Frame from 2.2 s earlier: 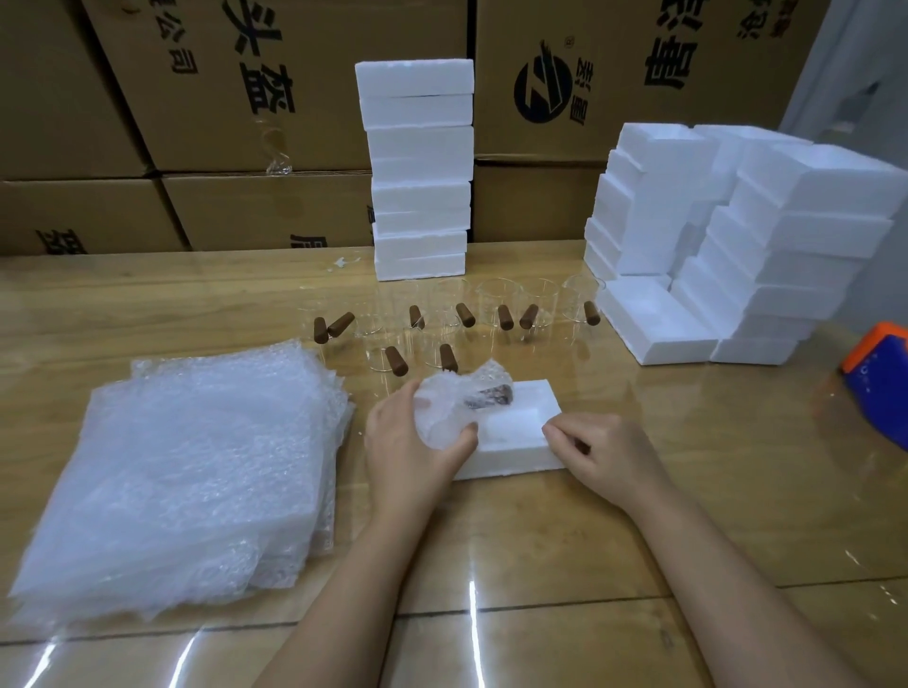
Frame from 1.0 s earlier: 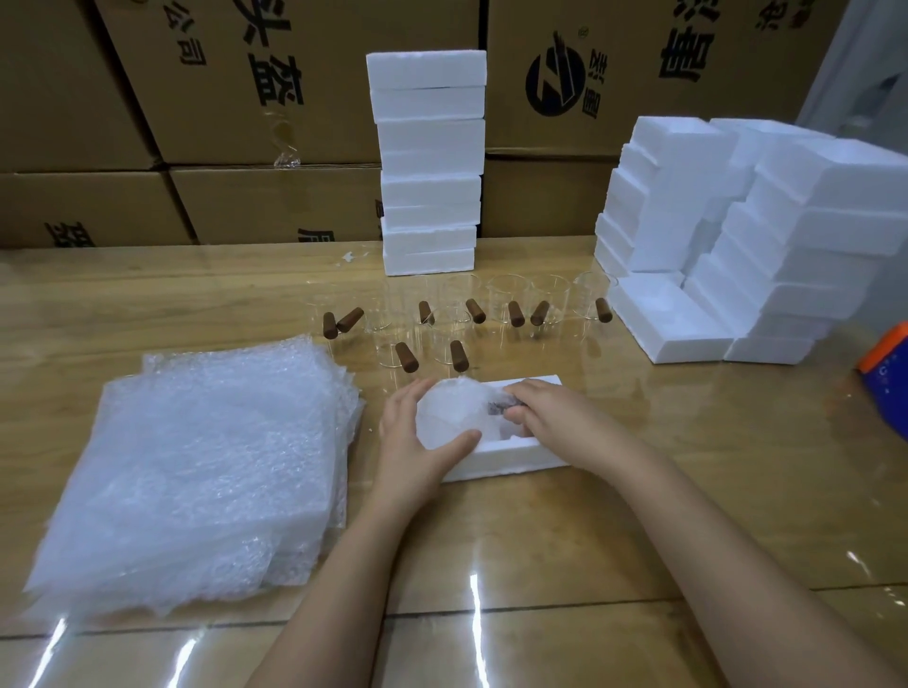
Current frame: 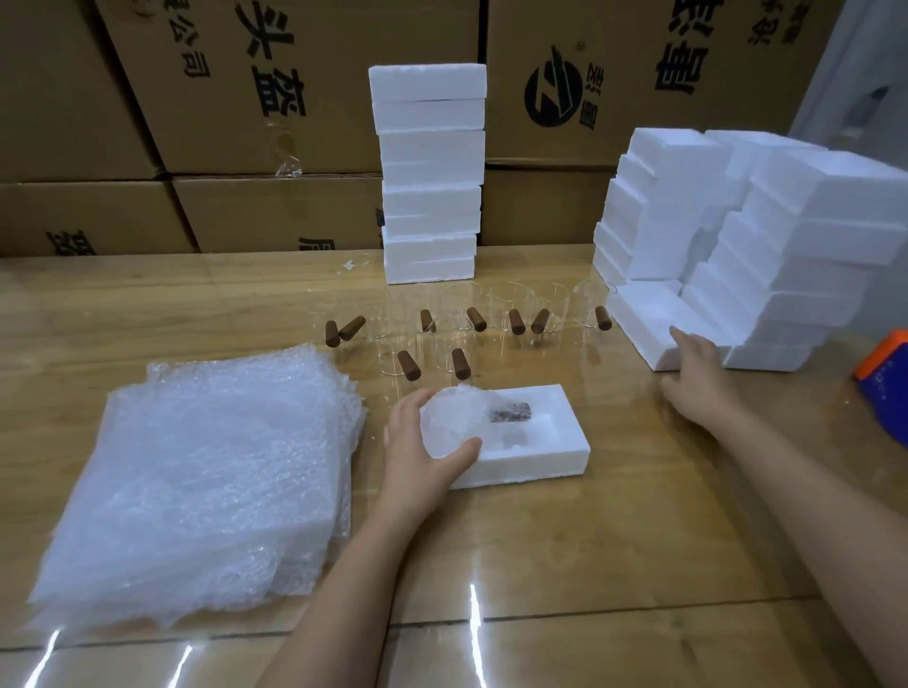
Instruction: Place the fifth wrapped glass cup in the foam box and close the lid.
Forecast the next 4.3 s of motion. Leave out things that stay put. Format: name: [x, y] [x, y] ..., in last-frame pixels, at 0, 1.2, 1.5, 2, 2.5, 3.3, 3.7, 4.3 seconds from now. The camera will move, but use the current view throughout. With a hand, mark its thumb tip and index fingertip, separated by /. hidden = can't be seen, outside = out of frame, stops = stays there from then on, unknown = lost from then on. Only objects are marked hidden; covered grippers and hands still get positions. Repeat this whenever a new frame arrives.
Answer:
white foam box base: [505, 441] [505, 441] [505, 441] [503, 468] [506, 468] [514, 454] [550, 407] [580, 237]
white foam box lid: [667, 323] [527, 384] [503, 418] [502, 405] [502, 405] [517, 394] [548, 349] [582, 197]
left hand: [474, 438]/[440, 386] [400, 393]/[428, 380] [420, 396]/[436, 385] [434, 414]/[422, 386] [432, 412]/[423, 402] [445, 397]/[441, 387] [462, 354]/[470, 359] [576, 406]/[579, 420]
right hand: [674, 374]/[674, 330] [599, 387]/[579, 368] [565, 386]/[548, 381] [555, 364]/[549, 370] [552, 374]/[547, 395] [578, 381]/[561, 394] [615, 354]/[594, 357] [626, 189]/[637, 206]

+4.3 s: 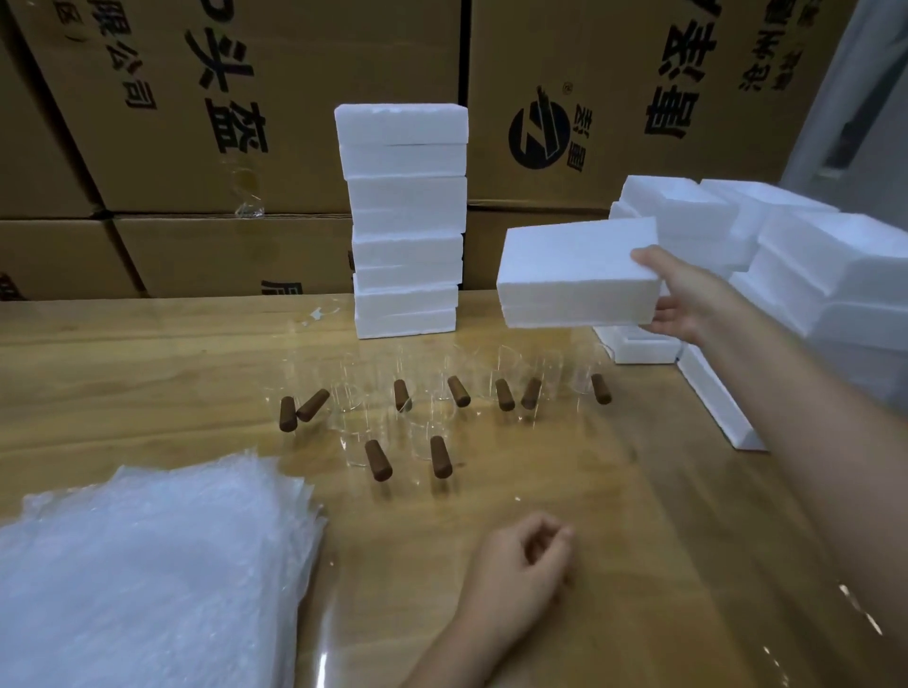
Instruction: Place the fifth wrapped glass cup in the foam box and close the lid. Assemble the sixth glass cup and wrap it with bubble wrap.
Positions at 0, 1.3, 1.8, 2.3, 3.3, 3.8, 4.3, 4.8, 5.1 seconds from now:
white foam box base: [579, 312] [506, 323] [501, 322] [500, 322] [508, 337] stops
white foam box lid: [579, 264] [504, 291] [503, 292] [504, 292] [510, 303] stops
glass cup with wooden handle: [431, 430] [431, 430] [431, 430] [431, 430] [432, 438] [443, 455] [472, 439] stops
left hand: [582, 531]/[584, 546] [579, 541]/[579, 553] [577, 542]/[576, 551] [572, 542]/[570, 544] [444, 485]/[468, 500] [446, 473]/[466, 493] [451, 455]/[443, 442] [455, 456]/[431, 445] [485, 468]/[436, 445]
right hand: [628, 254]/[639, 271] [539, 285]/[543, 277] [514, 298]/[509, 282] [523, 318]/[508, 275] [455, 490]/[421, 455] [463, 484]/[456, 482] [516, 452]/[519, 462] [503, 460]/[510, 460] [488, 470]/[503, 450]

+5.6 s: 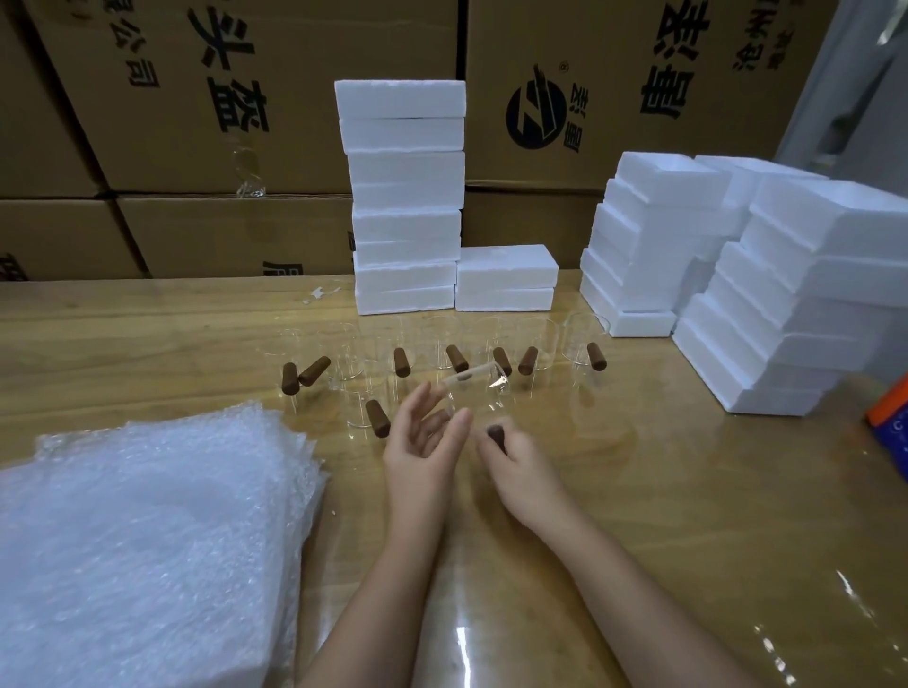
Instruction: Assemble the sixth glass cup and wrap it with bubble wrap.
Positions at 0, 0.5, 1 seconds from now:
left hand: [467, 415]/[435, 380] [454, 398]/[468, 390] [477, 412]/[496, 393]
right hand: [474, 430]/[480, 449] [459, 445]/[478, 464] [460, 456]/[468, 471]

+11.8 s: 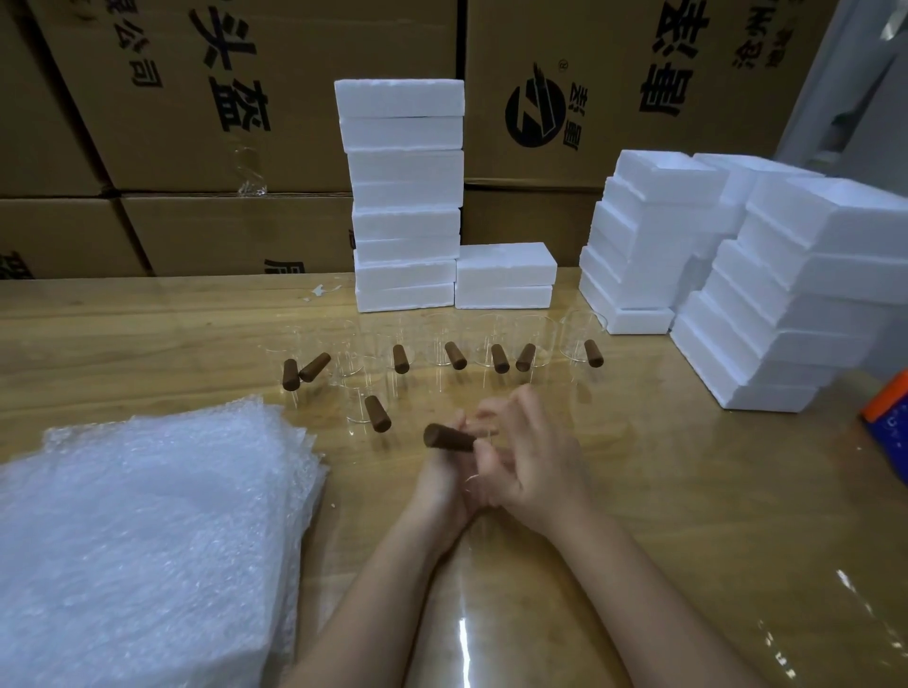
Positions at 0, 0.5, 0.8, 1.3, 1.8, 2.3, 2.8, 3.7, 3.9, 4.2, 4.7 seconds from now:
glass cup with wooden handle: [484, 447] [481, 450] [479, 451] [491, 426] [480, 452] [484, 456] [483, 463] stops
bubble wrap sheet: [153, 539] [153, 539] [153, 539] [153, 539] [153, 539] [153, 539] [153, 539] [157, 528] [174, 479] [299, 460] [417, 428]

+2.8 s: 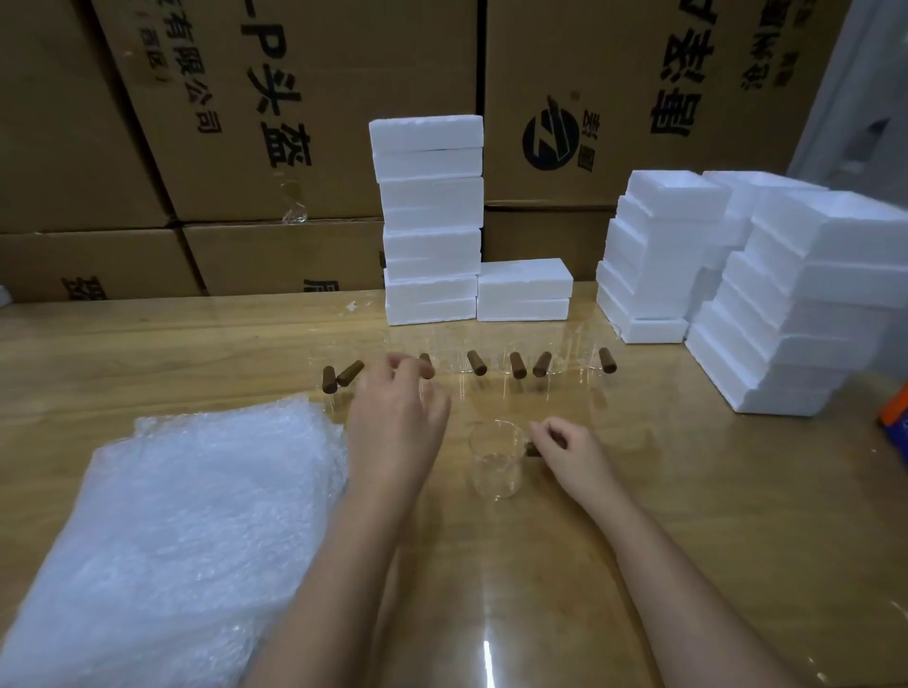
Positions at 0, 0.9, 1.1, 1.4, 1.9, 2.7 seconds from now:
bubble wrap sheet: [196, 535] [219, 507] [239, 459] [345, 433] [440, 413] [471, 348]
left hand: [432, 380]/[427, 367] [223, 374]/[236, 375] [260, 310]/[267, 308] [379, 285]/[392, 291] [482, 340]/[489, 327] [457, 334]/[463, 222]
right hand: [529, 424]/[541, 456] [544, 415]/[536, 436] [559, 390]/[552, 402] [496, 305]/[476, 310] [464, 317]/[470, 315] [503, 328]/[506, 336]

